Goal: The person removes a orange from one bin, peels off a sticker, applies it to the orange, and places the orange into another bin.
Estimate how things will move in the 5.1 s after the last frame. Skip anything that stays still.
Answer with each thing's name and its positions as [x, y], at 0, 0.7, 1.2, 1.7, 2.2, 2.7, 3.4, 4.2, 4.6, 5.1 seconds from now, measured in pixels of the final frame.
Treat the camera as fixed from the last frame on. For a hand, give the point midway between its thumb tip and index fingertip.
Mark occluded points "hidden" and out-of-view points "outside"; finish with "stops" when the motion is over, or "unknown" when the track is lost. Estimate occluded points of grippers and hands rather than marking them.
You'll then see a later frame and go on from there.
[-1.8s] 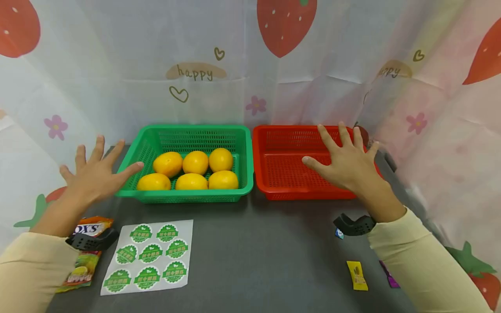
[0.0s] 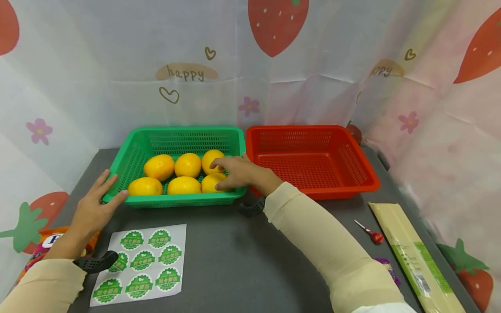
orange: [215, 184] [215, 184] [208, 177] [231, 171] [260, 212] [261, 232] stops
right hand: [213, 175] [211, 178] [206, 174] [230, 167] [259, 205] [258, 223] stops

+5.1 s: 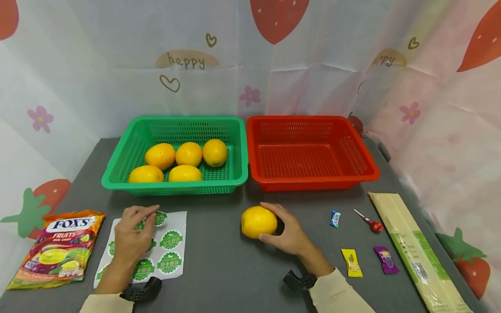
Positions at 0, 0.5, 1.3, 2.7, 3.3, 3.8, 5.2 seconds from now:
orange: [259, 223] [258, 223] [257, 223] [255, 223] [254, 221] [253, 220] [314, 166]
round green and white sticker: [157, 218] [199, 216] [260, 224] [256, 218] [252, 217] [252, 215] [315, 160]
left hand: [160, 206] [194, 208] [254, 211] [252, 213] [248, 213] [250, 215] [305, 163]
right hand: [256, 215] [255, 216] [254, 217] [257, 209] [315, 173] [348, 167] [350, 171]

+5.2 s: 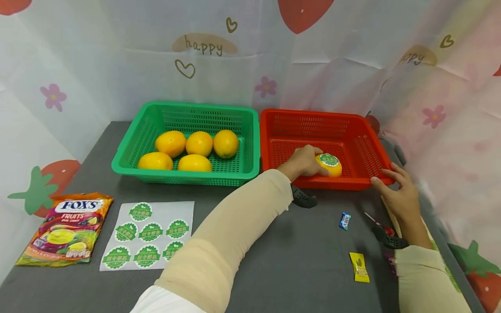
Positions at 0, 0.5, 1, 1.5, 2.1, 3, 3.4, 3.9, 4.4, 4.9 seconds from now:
orange: [328, 166] [323, 155] [324, 149] stops
left hand: [318, 162] [316, 156] [291, 142] [205, 140] [139, 148] [137, 159] stops

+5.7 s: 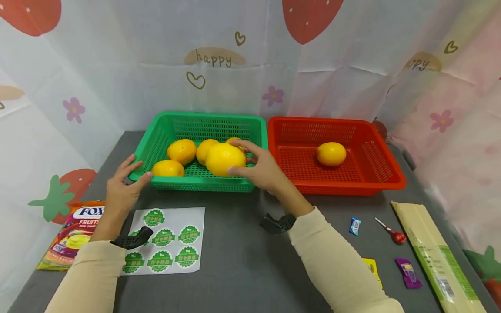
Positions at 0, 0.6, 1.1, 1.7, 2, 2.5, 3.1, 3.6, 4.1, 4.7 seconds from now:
orange: [225, 160] [265, 221] [270, 230] stops
round green and white sticker: [153, 218] [153, 218] [153, 218] [153, 218] [153, 218] [154, 219] [169, 205] [231, 220] [269, 229] [272, 229]
left hand: [150, 167] [151, 166] [146, 177] [153, 202] [157, 206] [156, 207] [167, 196] [227, 202] [265, 211] [268, 212]
right hand: [228, 157] [266, 215] [269, 223] stops

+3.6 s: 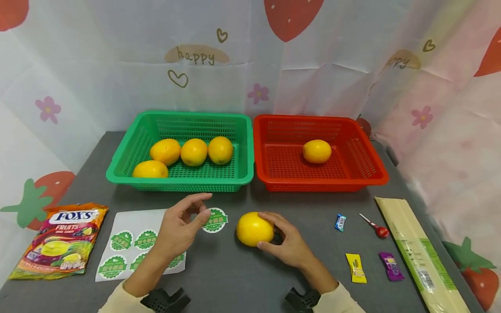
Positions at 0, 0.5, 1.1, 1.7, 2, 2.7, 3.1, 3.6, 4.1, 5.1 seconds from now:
orange: [255, 230] [256, 229] [256, 228] [255, 228] [254, 226] [254, 226] [256, 225] [256, 224] [280, 200] [319, 169]
round green and white sticker: [214, 220] [254, 228] [257, 228] [257, 224] [255, 222] [254, 222] [255, 219] [256, 217] [280, 193] [313, 172]
left hand: [211, 202] [250, 210] [253, 211] [253, 212] [252, 215] [253, 219] [253, 218] [255, 219] [277, 196] [307, 166]
right hand: [255, 224] [255, 224] [256, 222] [255, 215] [259, 212] [264, 208] [324, 173] [362, 166] [359, 174] unknown

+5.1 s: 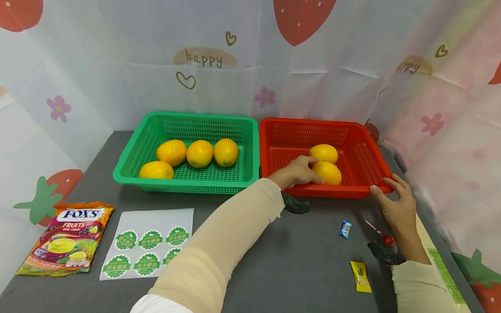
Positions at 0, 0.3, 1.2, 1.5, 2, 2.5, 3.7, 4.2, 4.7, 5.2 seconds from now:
round green and white sticker: [319, 177] [328, 171] stops
left hand: [313, 171] [315, 163] [210, 151] [157, 151] [131, 161] [139, 168] stops

